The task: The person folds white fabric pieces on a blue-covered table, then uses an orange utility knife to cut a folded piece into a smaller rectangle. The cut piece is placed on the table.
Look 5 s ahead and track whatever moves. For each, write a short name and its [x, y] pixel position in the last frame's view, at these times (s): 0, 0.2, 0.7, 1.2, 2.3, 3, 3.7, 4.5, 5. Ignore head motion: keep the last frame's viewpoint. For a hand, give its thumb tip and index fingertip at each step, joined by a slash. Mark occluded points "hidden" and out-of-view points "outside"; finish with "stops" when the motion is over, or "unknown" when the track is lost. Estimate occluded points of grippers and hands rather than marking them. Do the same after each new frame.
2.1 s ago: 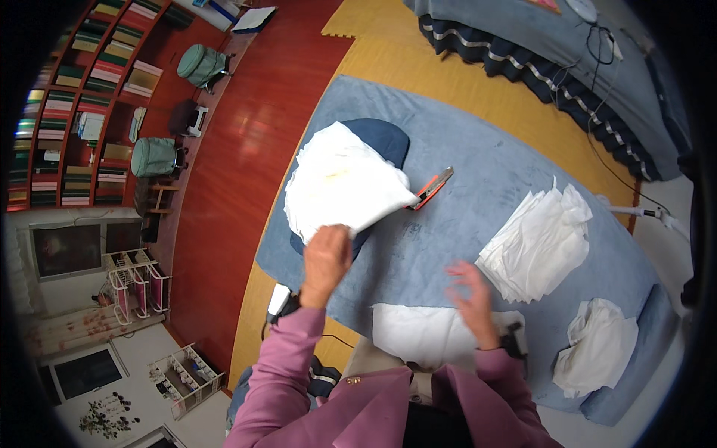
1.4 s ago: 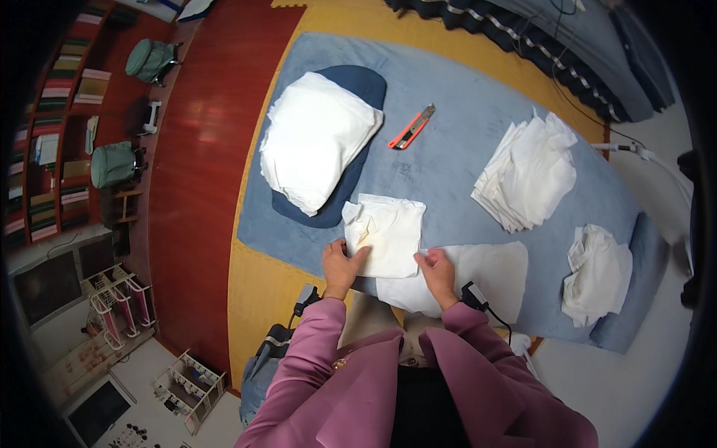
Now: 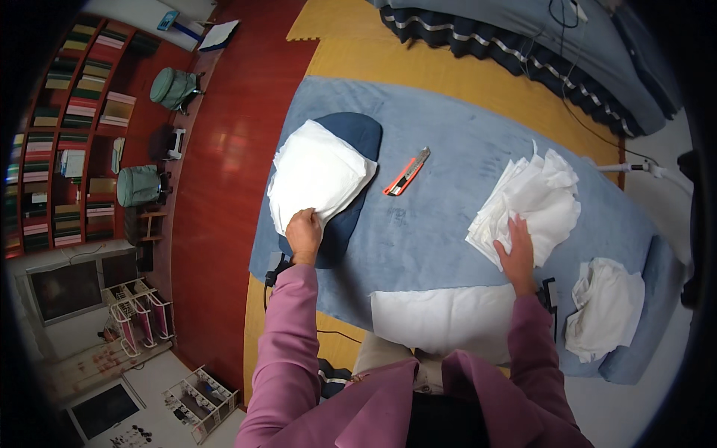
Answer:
ragged white cloth piece: [319, 177] [328, 203] [381, 269] [322, 254] [489, 316] [452, 301] [492, 312] [501, 299] [403, 270]
smooth white fabric sheet: hidden hidden [425, 275] [495, 282] [606, 310] stops
creased white cloth piece: hidden hidden hidden hidden hidden hidden hidden [529, 321] [449, 281]
left hand: [316, 216]/[313, 210] [307, 245]/[306, 241] [347, 288]/[349, 276] [290, 298]/[293, 295] [449, 275]/[460, 262] [408, 293]/[404, 271] [465, 354]/[476, 335] [482, 336]/[481, 329] [367, 314]/[366, 316]
right hand: [496, 238]/[508, 220] [439, 264]/[442, 250] [424, 296]/[423, 281] [522, 331]/[518, 317] [560, 324]/[541, 308] [510, 322]/[500, 311] [483, 356]/[483, 340] [505, 350]/[511, 348] [422, 320]/[421, 322]

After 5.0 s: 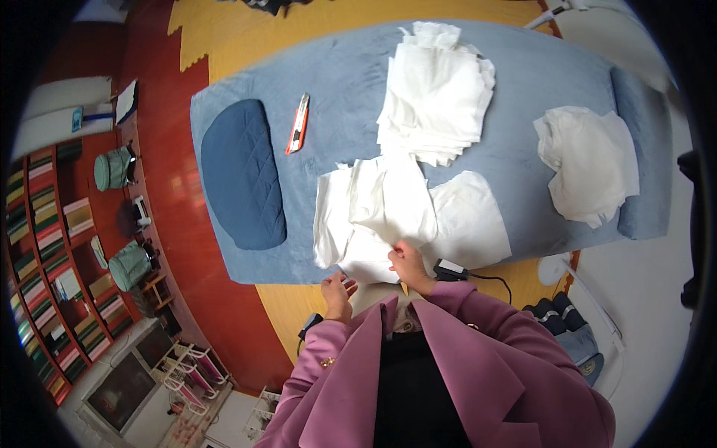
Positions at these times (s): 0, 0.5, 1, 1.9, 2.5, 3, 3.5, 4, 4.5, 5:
ragged white cloth piece: [338, 218] [338, 218] [338, 218] [358, 213] [399, 210] [437, 154] [432, 102] stops
creased white cloth piece: [394, 202] [409, 205] [437, 196] [432, 87] [432, 87] [432, 87] hidden hidden hidden hidden
long white cloth: [462, 224] [462, 224] [462, 224] [462, 224] [462, 224] [462, 224] [420, 238] [389, 221] [405, 273] [415, 357]
left hand: [339, 268]/[340, 270] [394, 225]/[390, 233] [414, 221]/[411, 218] [326, 233]/[323, 233] [384, 236]/[372, 234] [415, 166]/[413, 141] [344, 257]/[326, 245] [292, 237]/[297, 236] [276, 292]/[276, 278] [363, 334]/[357, 324]
right hand: [388, 252]/[390, 254] [426, 246]/[415, 254] [454, 210]/[442, 197] [381, 244]/[376, 228] [424, 226]/[433, 224] [469, 152]/[463, 135] [488, 192]/[501, 177] [499, 187]/[491, 188] [523, 268]/[534, 259] [499, 360]/[487, 346]

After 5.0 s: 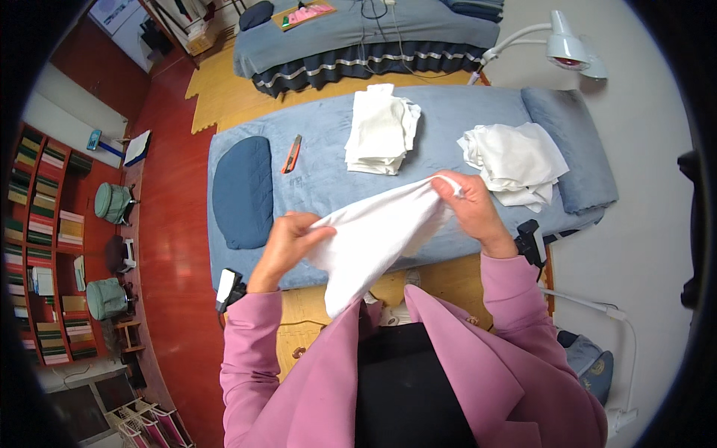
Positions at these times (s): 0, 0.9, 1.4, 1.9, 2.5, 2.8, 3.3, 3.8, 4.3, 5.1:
long white cloth: [375, 235] [410, 192] [354, 186] [425, 250] [415, 270] [423, 285] [416, 304] [414, 297] [421, 270] [404, 284]
left hand: [332, 233]/[328, 231] [369, 177]/[354, 148] [442, 197]/[434, 190] [418, 250]/[400, 261] [435, 304]/[431, 313] [423, 280]/[414, 294] [409, 295]/[402, 314] [401, 286]/[398, 296] [425, 297]/[412, 302] [405, 272]/[404, 289]
right hand: [430, 185]/[422, 193] [479, 160]/[460, 169] [452, 200]/[461, 186] [473, 235]/[476, 227] [447, 304]/[466, 303] [420, 266]/[432, 286] [422, 269]/[420, 283] [428, 271]/[434, 280] [430, 295]/[445, 291] [410, 270]/[425, 280]

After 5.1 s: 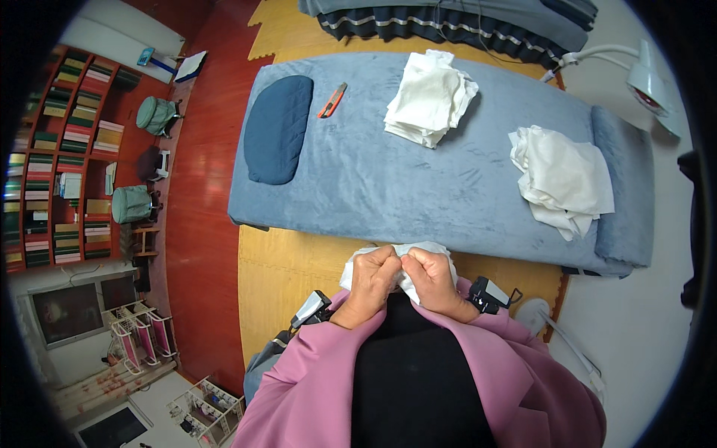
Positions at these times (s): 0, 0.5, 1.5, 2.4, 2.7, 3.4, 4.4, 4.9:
long white cloth: [401, 263] [371, 204] [366, 180] [380, 185] [381, 184] [401, 211] [411, 210] [441, 204]
left hand: [396, 256]/[390, 273] [344, 154]/[330, 160] [406, 243]/[404, 235] [409, 237]/[405, 236] [407, 239]/[404, 239] [238, 187]/[243, 189] [222, 189]/[230, 189] [331, 198]/[347, 202]
right hand: [400, 256]/[413, 272] [438, 168]/[442, 164] [417, 227]/[415, 225] [417, 237]/[416, 244] [416, 237]/[413, 245] [547, 227]/[543, 234] [589, 226]/[588, 226] [367, 230]/[358, 179]

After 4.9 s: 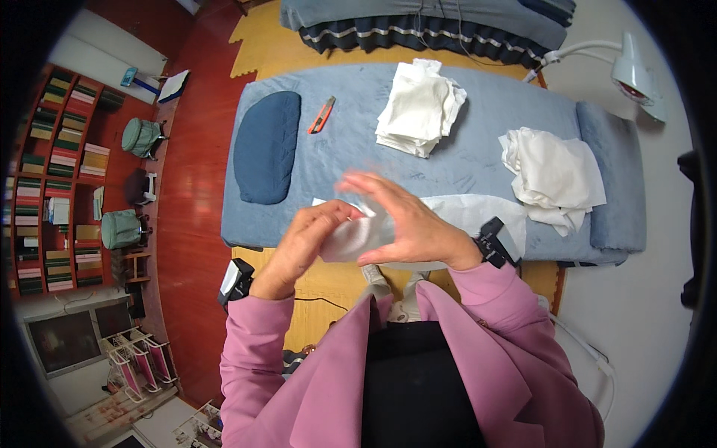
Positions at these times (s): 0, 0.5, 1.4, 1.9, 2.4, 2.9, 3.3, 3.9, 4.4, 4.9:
long white cloth: [448, 215] [424, 231] [382, 226] [412, 200] [390, 218] [365, 193] [219, 201] [254, 157] [292, 121] [274, 87]
narrow white fabric strip: hidden hidden hidden hidden hidden hidden [532, 189] [509, 159] stops
left hand: [337, 217]/[353, 220] [365, 274]/[357, 274] [189, 197]/[187, 204] [363, 206]/[357, 196] [359, 222]/[347, 220] [225, 192]/[214, 199] [160, 205]/[154, 216] [238, 156]/[239, 137] [250, 116]/[250, 98] [241, 101]/[233, 83]
right hand: [375, 247]/[362, 196] [369, 268]/[390, 271] [615, 173]/[608, 170] [473, 209]/[479, 199] [386, 225]/[392, 217] [546, 170]/[555, 179] [588, 182]/[591, 192] [438, 165]/[443, 147] [328, 109]/[318, 109] [313, 52]/[312, 54]

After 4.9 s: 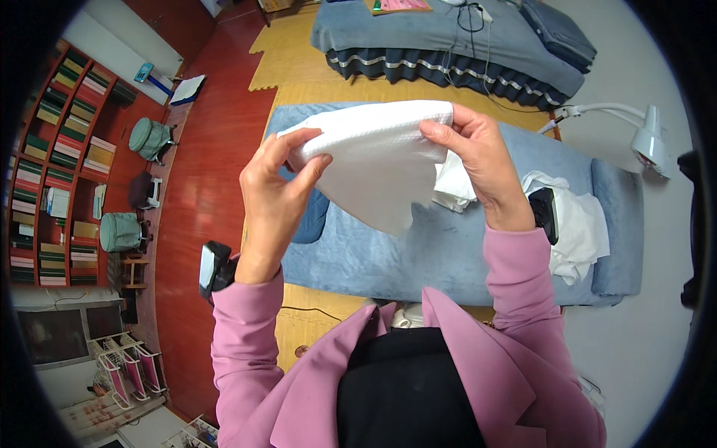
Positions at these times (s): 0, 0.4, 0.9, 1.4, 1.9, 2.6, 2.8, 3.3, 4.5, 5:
long white cloth: [372, 157] [408, 235] [495, 302] [386, 262] [365, 280] [395, 265] [398, 258] [463, 205] [560, 230] [560, 230]
narrow white fabric strip: [546, 190] [546, 190] [546, 190] [546, 190] [546, 190] [546, 190] [546, 190] [546, 190] [546, 190] [565, 200]
left hand: [326, 161]/[319, 137] [406, 300]/[416, 291] [471, 336]/[468, 327] [319, 239]/[315, 241] [340, 252]/[330, 245] [385, 278]/[396, 255] [389, 258]/[393, 227] [450, 184]/[449, 173] [489, 243]/[508, 230] [490, 248]/[497, 236]
right hand: [426, 132]/[417, 128] [480, 259]/[477, 252] [539, 277]/[549, 256] [453, 266]/[457, 257] [397, 296]/[406, 284] [408, 215]/[404, 216] [412, 222]/[407, 221] [486, 195]/[486, 184] [504, 261]/[507, 258] [504, 270]/[502, 276]

